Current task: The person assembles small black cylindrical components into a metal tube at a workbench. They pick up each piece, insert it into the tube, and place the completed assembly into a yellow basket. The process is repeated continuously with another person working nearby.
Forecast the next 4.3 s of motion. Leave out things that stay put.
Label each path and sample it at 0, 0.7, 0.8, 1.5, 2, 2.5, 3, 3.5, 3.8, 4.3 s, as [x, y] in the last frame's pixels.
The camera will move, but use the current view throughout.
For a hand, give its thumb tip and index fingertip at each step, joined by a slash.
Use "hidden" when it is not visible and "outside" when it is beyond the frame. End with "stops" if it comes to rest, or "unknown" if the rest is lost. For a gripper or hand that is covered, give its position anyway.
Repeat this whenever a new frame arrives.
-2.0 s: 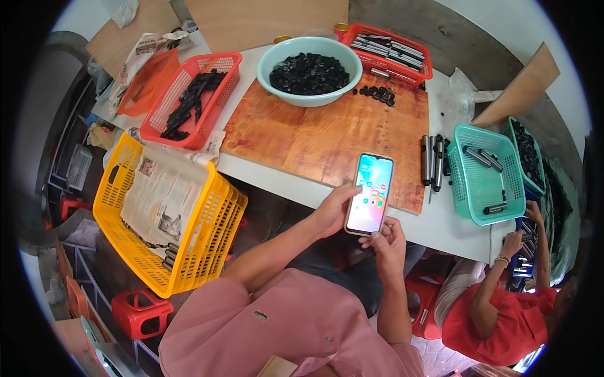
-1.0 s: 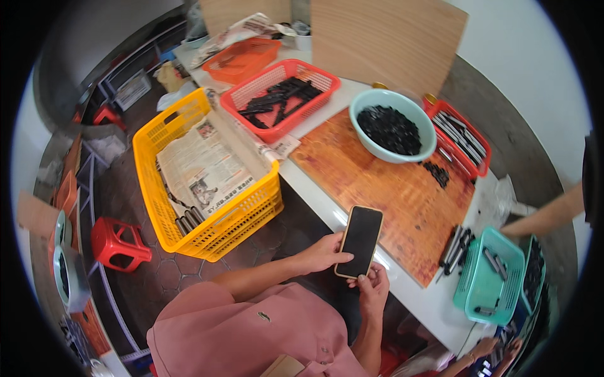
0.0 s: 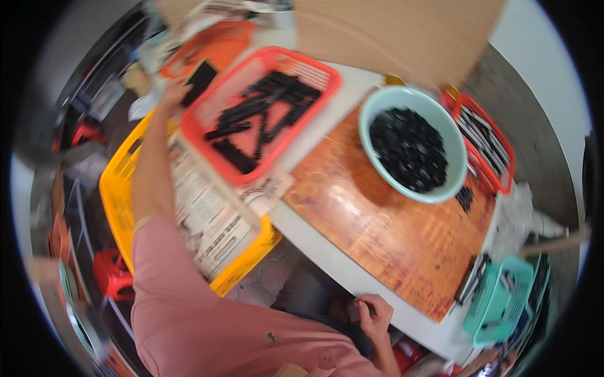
metal tube with black tip: [467, 280] [467, 280] [467, 280] [467, 280] [467, 280] [467, 280] [464, 271] [435, 292] [430, 270] [418, 239]
small pile of black buttons: [464, 197] [464, 197] [464, 197] [464, 197] [464, 197] [464, 197] [464, 197] [464, 197] [464, 197] [457, 187]
left hand: [190, 87]/[190, 79] [205, 75]/[204, 73] [208, 74]/[208, 72] [360, 312]/[356, 309] [332, 314]/[334, 309] [331, 315]/[337, 312] [338, 316]/[343, 308] [424, 293]/[433, 276] [434, 266]/[439, 260] [422, 233]/[425, 229]
right hand: [361, 301]/[360, 299] [358, 304]/[357, 300] [357, 303]/[357, 300] [380, 337]/[383, 333] [403, 334]/[407, 334] [448, 297]/[457, 291] [455, 282]/[461, 285] [429, 306]/[429, 296] [429, 290]/[429, 283] [446, 184]/[462, 176]

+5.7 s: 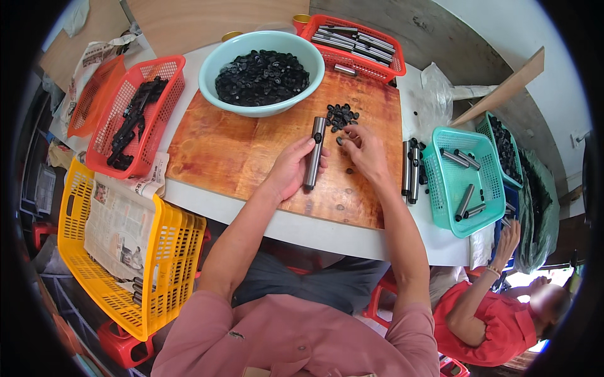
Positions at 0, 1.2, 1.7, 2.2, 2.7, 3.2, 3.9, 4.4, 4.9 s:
metal tube with black tip: [314, 154] [336, 154] [338, 157] [340, 162] [340, 162] [334, 167] [335, 174] [334, 175] [340, 175]
black oval button: [340, 140] [352, 159] [354, 160] [357, 148] [348, 151] hidden hidden hidden hidden
left hand: [312, 141]/[320, 141] [332, 141]/[344, 139] [334, 143]/[344, 143] [338, 148]/[349, 143] [341, 150]/[348, 140] [335, 147]/[350, 151] [340, 153]/[351, 163] [343, 152]/[353, 166] [343, 151]/[352, 169]
right hand: [346, 140]/[346, 129] [354, 166]/[355, 153] [356, 166]/[356, 154] [357, 155]/[362, 144] [350, 158]/[354, 147] [351, 158]/[356, 144] [353, 151]/[352, 137] stops

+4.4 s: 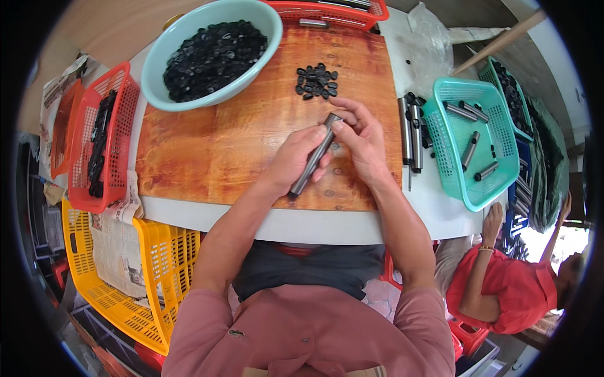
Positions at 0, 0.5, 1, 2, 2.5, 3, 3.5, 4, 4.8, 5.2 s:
metal tube with black tip: [315, 156] [322, 155] [318, 153] [303, 145] [304, 146] [310, 150] [310, 152] [313, 150] [274, 137] [276, 140]
left hand: [322, 126]/[337, 140] [321, 125]/[337, 144] [324, 124]/[340, 142] [309, 151]/[314, 134] [313, 154]/[314, 139] [318, 157]/[317, 143] [318, 159]/[315, 148] [319, 158]/[317, 145] [268, 115]/[280, 119] [268, 118]/[285, 116]
right hand: [333, 122]/[333, 100] [335, 121]/[331, 100] [340, 118]/[334, 98] [329, 141]/[326, 132] [333, 148]/[332, 141] [318, 117]/[323, 118] [312, 107]/[317, 110] [315, 102]/[320, 106] [306, 142]/[309, 133] [317, 127]/[319, 122]

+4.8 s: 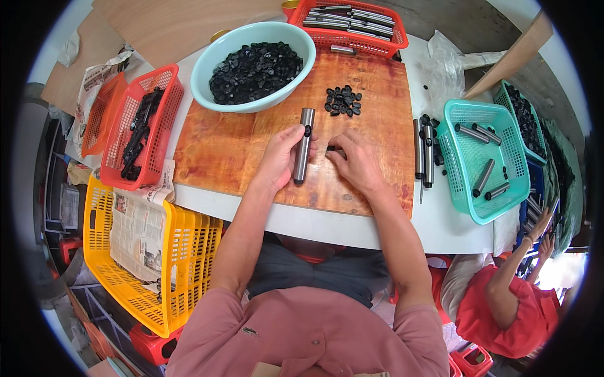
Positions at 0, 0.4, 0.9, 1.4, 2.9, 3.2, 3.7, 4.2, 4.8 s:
metal tube with black tip: [304, 145] [306, 148] [307, 151] [313, 154] [311, 165] [311, 170] [316, 167] [326, 156] [332, 158]
black oval button: [331, 148] [338, 147] [344, 149] [343, 146] hidden hidden hidden hidden hidden
left hand: [300, 125]/[311, 130] [301, 128]/[315, 129] [301, 130]/[318, 128] [306, 134]/[325, 132] [314, 143]/[331, 148] [319, 148]/[331, 157] [323, 152]/[334, 161] [330, 165]/[330, 149] [334, 169]/[336, 151]
right hand: [331, 153]/[335, 145] [342, 141]/[344, 137] [344, 155]/[349, 143] [346, 153]/[349, 141] [335, 142]/[337, 134] [335, 142]/[331, 141] [341, 139]/[335, 138] [343, 152]/[341, 144] [351, 161]/[348, 150]

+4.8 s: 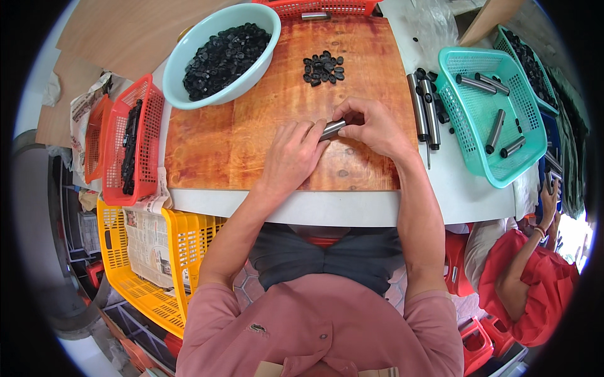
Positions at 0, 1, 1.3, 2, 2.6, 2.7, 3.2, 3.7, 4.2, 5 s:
metal tube with black tip: [321, 133] [323, 139] [324, 142] [311, 136] [148, 261] [158, 271] [186, 273] [172, 269] [191, 281] hidden
left hand: [325, 144]/[323, 124] [331, 145]/[325, 132] [332, 148]/[324, 137] [319, 141]/[310, 130] [144, 252]/[147, 248] [148, 261]/[149, 263] [181, 267]/[172, 263] [168, 265]/[161, 257] [196, 284]/[202, 276] [201, 280]/[184, 273]
right hand: [343, 132]/[338, 121] [321, 96]/[331, 98] [324, 98]/[331, 99] [344, 76]/[342, 86] [343, 78]/[347, 84] [342, 78]/[347, 84] [350, 77]/[354, 80] [345, 79]/[351, 82] [348, 80]/[355, 81] [336, 91]/[343, 95]

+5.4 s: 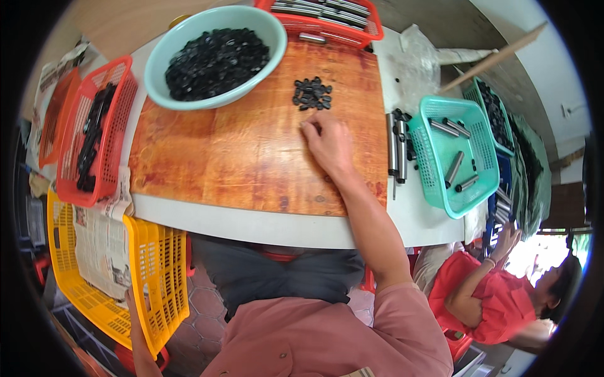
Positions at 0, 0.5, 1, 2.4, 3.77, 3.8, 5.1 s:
metal tube with black tip: [401, 150] [401, 140] [401, 132] [299, 146] [301, 148] [301, 149] [292, 158]
left hand: [147, 293]/[134, 280] [86, 265]/[74, 252] outside [292, 132]/[305, 126] [296, 133]/[308, 124] [296, 133]/[309, 124] [283, 131]/[309, 134]
right hand: [306, 123]/[311, 125] [390, 136]/[396, 133] [402, 145]/[411, 144] [341, 114]/[336, 100] [335, 135]/[336, 123] [333, 134]/[334, 122] [321, 130]/[323, 121]

